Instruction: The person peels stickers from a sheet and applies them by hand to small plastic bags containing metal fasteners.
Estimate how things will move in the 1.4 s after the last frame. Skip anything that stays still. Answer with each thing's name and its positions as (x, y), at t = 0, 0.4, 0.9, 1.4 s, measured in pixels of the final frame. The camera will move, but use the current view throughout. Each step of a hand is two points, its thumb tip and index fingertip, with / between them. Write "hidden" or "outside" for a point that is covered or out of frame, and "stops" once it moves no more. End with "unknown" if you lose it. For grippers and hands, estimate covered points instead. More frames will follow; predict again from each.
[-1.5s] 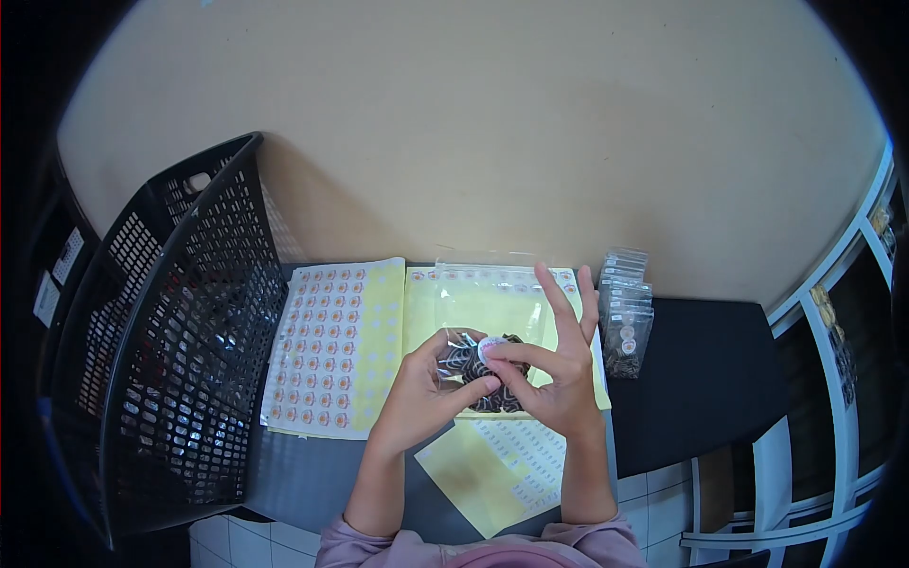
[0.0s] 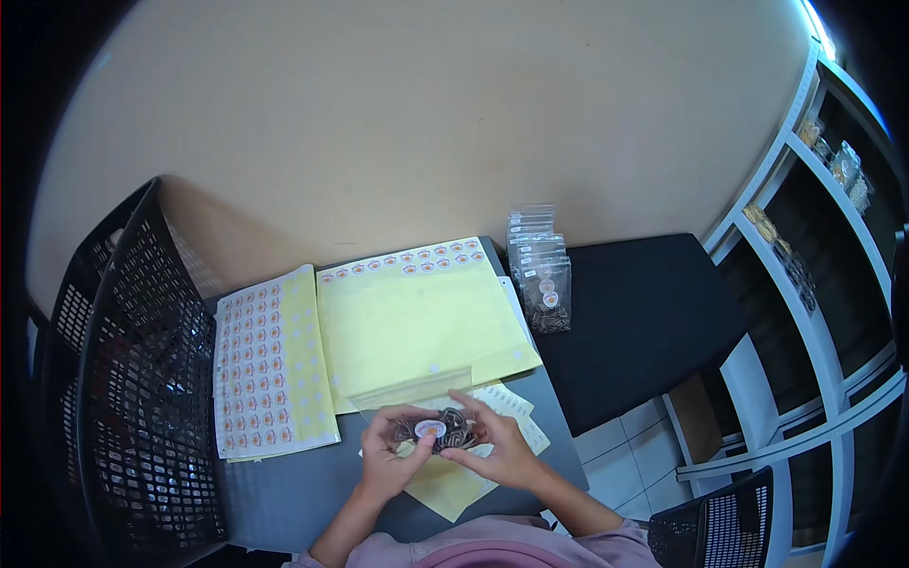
clear plastic bag of dark pieces: (430, 417) (538, 350) (607, 255) (573, 241)
round white and red sticker: (430, 430) (528, 368) (604, 264) (572, 244)
left hand: (432, 438)/(416, 412) (445, 449)/(407, 385) (450, 446)/(431, 405) (454, 443)/(450, 414)
right hand: (444, 457)/(452, 389) (516, 396)/(527, 365) (598, 280)/(606, 272) (574, 261)/(581, 250)

